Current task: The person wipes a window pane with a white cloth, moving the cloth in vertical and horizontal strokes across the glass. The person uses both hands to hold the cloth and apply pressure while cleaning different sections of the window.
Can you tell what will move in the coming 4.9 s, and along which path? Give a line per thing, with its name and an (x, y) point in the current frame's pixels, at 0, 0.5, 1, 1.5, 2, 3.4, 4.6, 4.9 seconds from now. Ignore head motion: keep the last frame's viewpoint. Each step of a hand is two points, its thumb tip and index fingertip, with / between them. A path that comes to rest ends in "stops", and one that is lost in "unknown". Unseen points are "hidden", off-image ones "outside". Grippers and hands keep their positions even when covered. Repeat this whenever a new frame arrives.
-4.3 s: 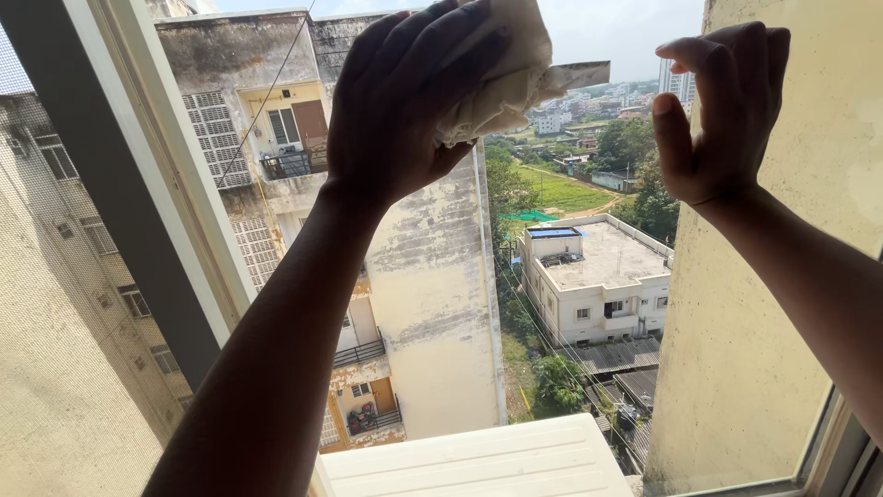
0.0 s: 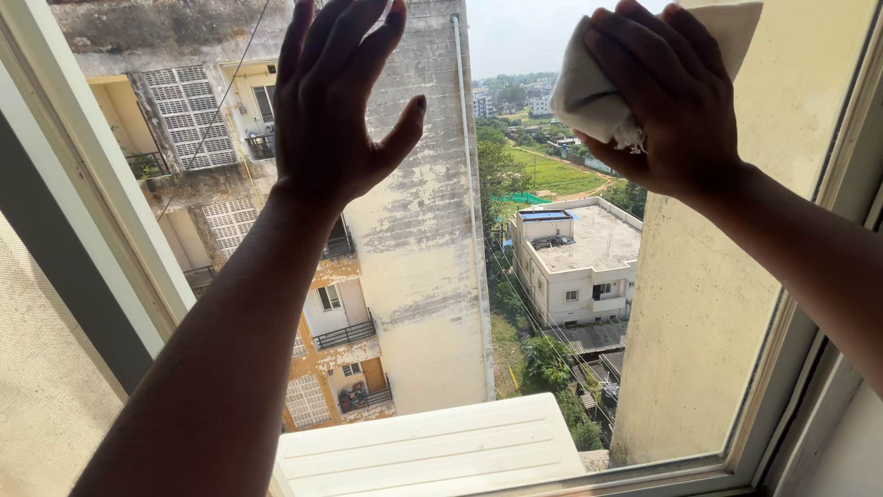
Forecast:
white cloth: (637, 76) (670, 102) (724, 83) (792, 66) (745, 148) (788, 202) (675, 248) (558, 320)
left hand: (416, 95)/(399, 4) (520, 163)/(488, 81) (534, 190)/(544, 127) (533, 197)/(542, 120) (535, 201)/(538, 114) (538, 195)/(541, 131) (523, 183)/(526, 142) (529, 185)/(535, 139)
right hand: (583, 124)/(605, 43) (623, 149)/(645, 75) (680, 98)/(710, 59) (732, 78)/(788, 15) (685, 174)/(732, 112) (737, 207)/(806, 172) (622, 263)/(680, 219) (525, 337)/(530, 302)

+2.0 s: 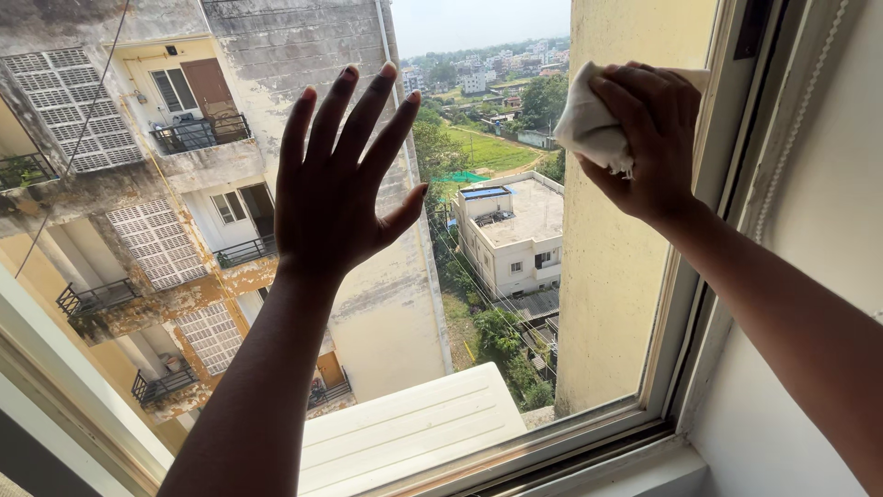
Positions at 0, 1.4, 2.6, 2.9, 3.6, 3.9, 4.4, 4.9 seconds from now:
white cloth: (614, 117) (658, 167) (565, 219) (467, 299) (476, 293) (538, 191) (434, 259) (380, 312)
left hand: (427, 183)/(413, 92) (427, 176)/(418, 110) (410, 165)/(405, 122) (416, 167)/(413, 119) (442, 176)/(438, 127) (362, 244)/(365, 190) (307, 300)/(300, 240) (304, 304)/(294, 252)
right hand: (568, 146)/(598, 83) (618, 174)/(670, 138) (522, 237)/(566, 190) (439, 319)/(436, 285) (461, 321)/(446, 285) (501, 203)/(552, 164) (413, 285)/(399, 250) (367, 346)/(345, 306)

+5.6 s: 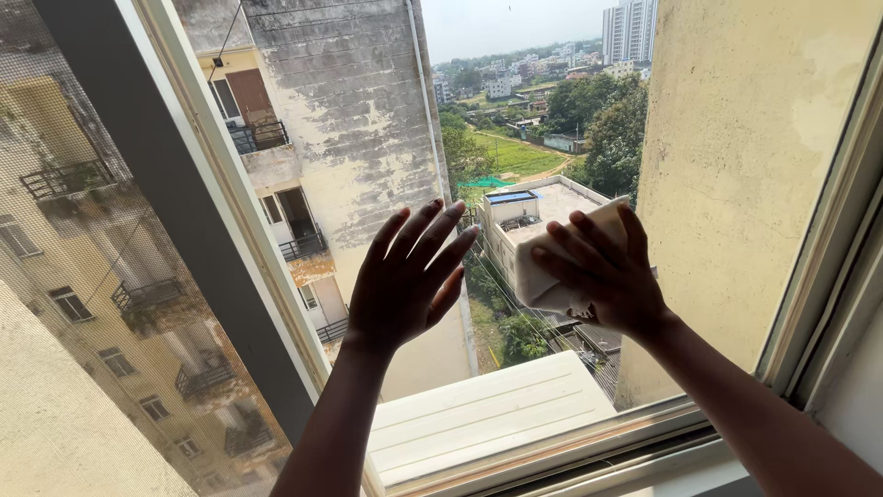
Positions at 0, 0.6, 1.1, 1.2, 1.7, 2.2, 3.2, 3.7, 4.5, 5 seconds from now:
white cloth: (566, 258) (504, 286) (452, 286) (466, 294) (460, 257) (455, 184) (408, 199) (378, 296) (415, 339) (389, 377)
left hand: (462, 268)/(473, 226) (379, 328)/(392, 281) (375, 323)/(389, 282) (373, 323)/(387, 284) (362, 317)/(372, 284) (373, 319)/(370, 281) (369, 334)/(354, 285) (376, 345)/(347, 287) (374, 344)/(352, 273) (368, 333)/(345, 272)
right hand: (544, 299)/(537, 247) (491, 318)/(463, 285) (438, 317)/(420, 274) (470, 321)/(430, 294) (447, 300)/(427, 249) (424, 226)/(429, 155) (384, 239)/(369, 181) (357, 334)/(332, 299) (417, 367)/(380, 346) (375, 405)/(344, 382)

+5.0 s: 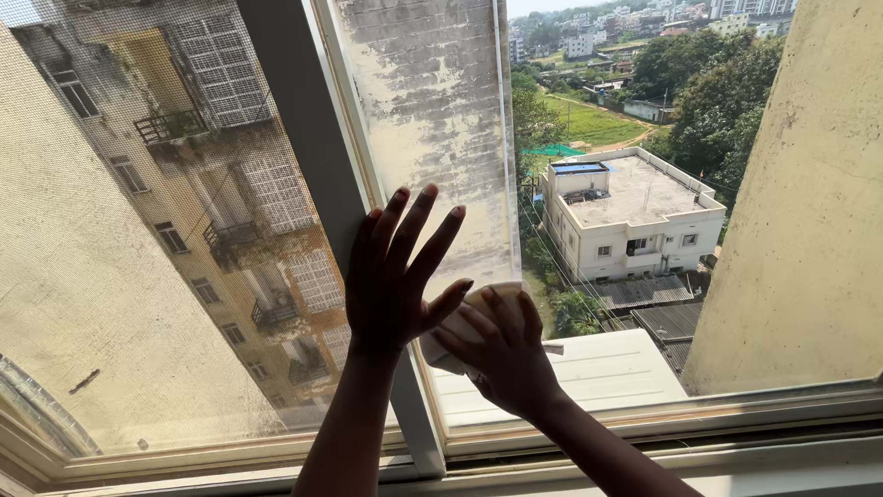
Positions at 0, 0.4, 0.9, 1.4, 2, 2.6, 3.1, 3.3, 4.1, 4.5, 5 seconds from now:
white cloth: (476, 329) (545, 298) (561, 351) (524, 361) (660, 318) (724, 267) (805, 231) (735, 274) (759, 307) outside outside
left hand: (474, 276)/(457, 210) (474, 270)/(458, 210) (470, 266)/(458, 211) (465, 261)/(457, 213) (460, 257)/(457, 214) (606, 329)/(565, 254) (647, 318)/(604, 239) (673, 325)/(640, 227) (717, 330)/(683, 226) (724, 323)/(675, 228) (751, 320)/(716, 246)
right hand: (458, 355)/(433, 326) (513, 320)/(522, 280) (548, 374)/(527, 344) (511, 389)/(494, 351) (637, 338)/(642, 301) (701, 301)/(703, 256) (763, 270)/(787, 215) (694, 319)/(712, 268) (739, 346)/(729, 299) (840, 248)/outside (848, 332)/(844, 287)

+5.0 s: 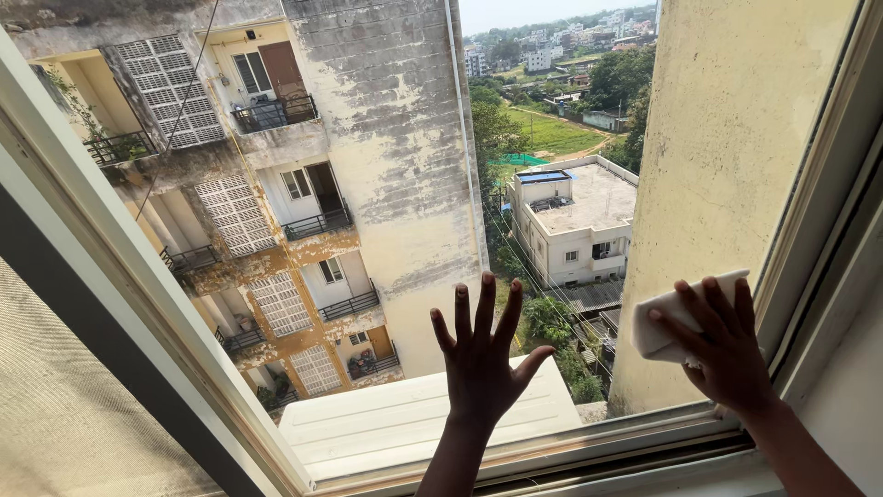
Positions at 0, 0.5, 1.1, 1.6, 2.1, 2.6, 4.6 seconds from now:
white cloth: (686, 318) (666, 288) (687, 233) (717, 85) outside outside (572, 5)
left hand: (556, 348)/(514, 284) (556, 336)/(530, 284) (567, 247)/(537, 184) stops
right hand: (668, 350)/(650, 312) (654, 317)/(634, 290) (666, 267)/(649, 234) (662, 139)/(708, 60) (728, 45)/outside (753, 50)/outside (555, 55)/outside

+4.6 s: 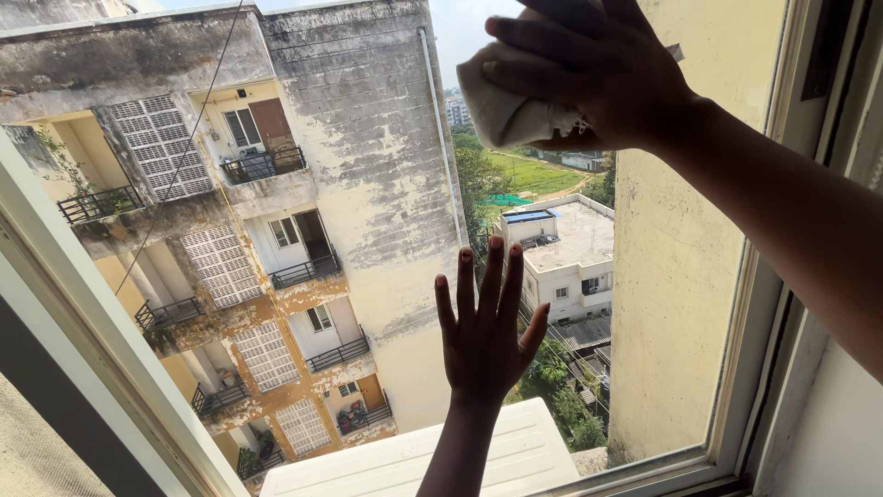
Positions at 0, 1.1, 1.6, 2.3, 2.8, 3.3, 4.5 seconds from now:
white cloth: (531, 90) (513, 117) (428, 62) (369, 103) (383, 117) (332, 108) (231, 74)
left hand: (542, 301)/(514, 248) (362, 156)/(301, 88) (357, 173)/(286, 93) (404, 197)/(359, 126) (410, 182)/(377, 133) (344, 164)/(309, 104) (258, 139)/(201, 40)
right hand: (521, 129)/(497, 65) (512, 156)/(487, 85) (434, 100)/(440, 56) (375, 175)/(350, 95) (397, 196)/(388, 117) (400, 174)/(399, 93) (407, 166)/(406, 95)

